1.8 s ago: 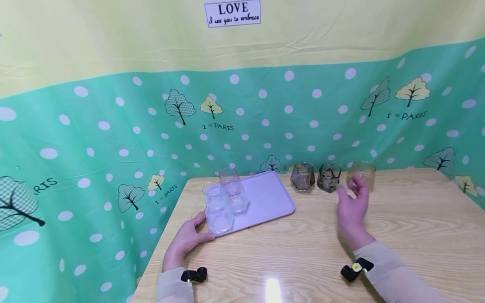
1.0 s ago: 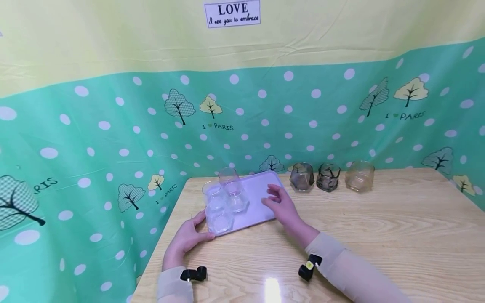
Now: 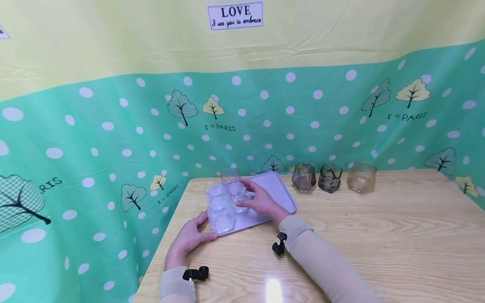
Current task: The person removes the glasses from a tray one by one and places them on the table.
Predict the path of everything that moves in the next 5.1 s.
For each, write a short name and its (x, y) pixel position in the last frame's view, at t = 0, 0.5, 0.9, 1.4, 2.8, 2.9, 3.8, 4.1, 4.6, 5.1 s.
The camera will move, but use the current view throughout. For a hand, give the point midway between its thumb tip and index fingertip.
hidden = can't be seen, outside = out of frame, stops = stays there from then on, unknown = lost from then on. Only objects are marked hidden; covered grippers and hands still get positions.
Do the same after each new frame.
small clear faceted glass: (239, 199) (239, 198) (240, 198) (240, 197) (284, 204) (287, 204) (310, 199) stops
right hand: (235, 192) (237, 192) (237, 193) (239, 193) (287, 199) (289, 200) (312, 196) stops

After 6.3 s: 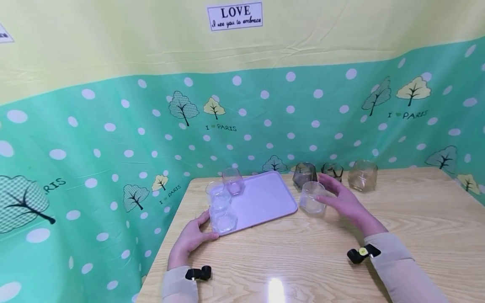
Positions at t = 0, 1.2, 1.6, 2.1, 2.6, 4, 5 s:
clear faceted glass: (223, 217) (223, 217) (223, 217) (223, 216) (222, 216) (224, 214) (244, 216)
right hand: (317, 185) (257, 201) (231, 210) (219, 212) (218, 214) (220, 212) (243, 210)

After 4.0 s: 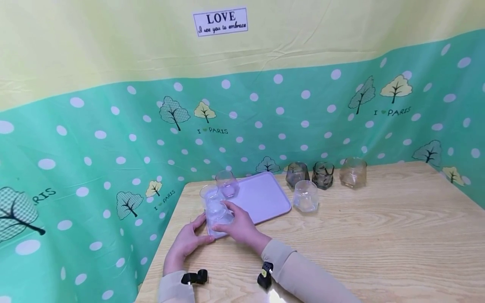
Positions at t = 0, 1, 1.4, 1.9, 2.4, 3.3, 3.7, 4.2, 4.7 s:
clear faceted glass: (219, 217) (238, 218) (264, 208) (304, 201) (338, 192) (339, 196) (336, 195) stops
right hand: (214, 215) (237, 212) (261, 205) (304, 198) (339, 187) (339, 189) stops

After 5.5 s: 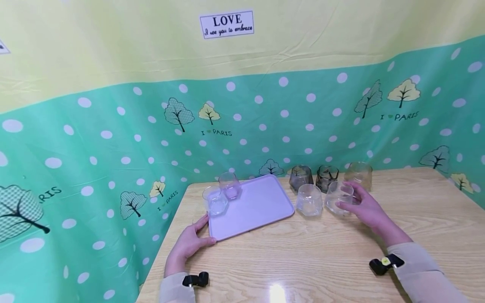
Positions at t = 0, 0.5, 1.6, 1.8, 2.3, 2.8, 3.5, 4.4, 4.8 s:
right hand: (340, 193) (340, 193) (323, 182) (303, 188) (248, 206) (218, 205) (212, 198) (211, 198) (215, 200)

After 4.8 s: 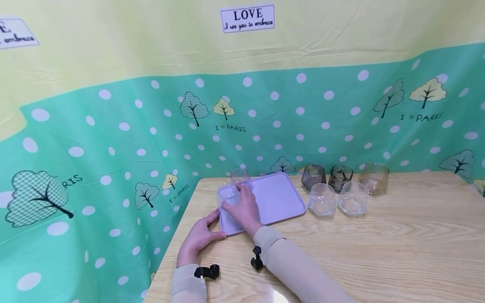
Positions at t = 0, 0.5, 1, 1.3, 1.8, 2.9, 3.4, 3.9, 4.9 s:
wide clear faceted glass: (229, 197) (230, 198) (234, 199) (241, 203) (250, 211) (326, 215) (381, 202) (400, 199) (392, 203)
right hand: (227, 195) (228, 198) (231, 200) (237, 201) (248, 204) (326, 213) (383, 198) (404, 194) (397, 199)

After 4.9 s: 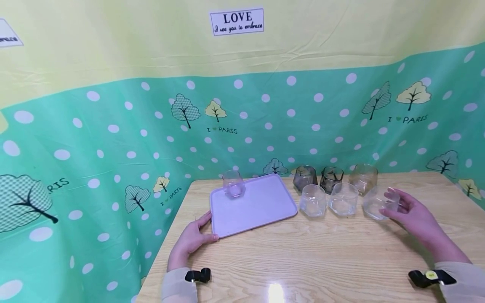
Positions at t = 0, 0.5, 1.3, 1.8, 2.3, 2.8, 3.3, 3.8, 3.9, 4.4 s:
right hand: (385, 199) (385, 200) (383, 199) (384, 198) (395, 189) (374, 178) (285, 191) (246, 193) (243, 192) (236, 185)

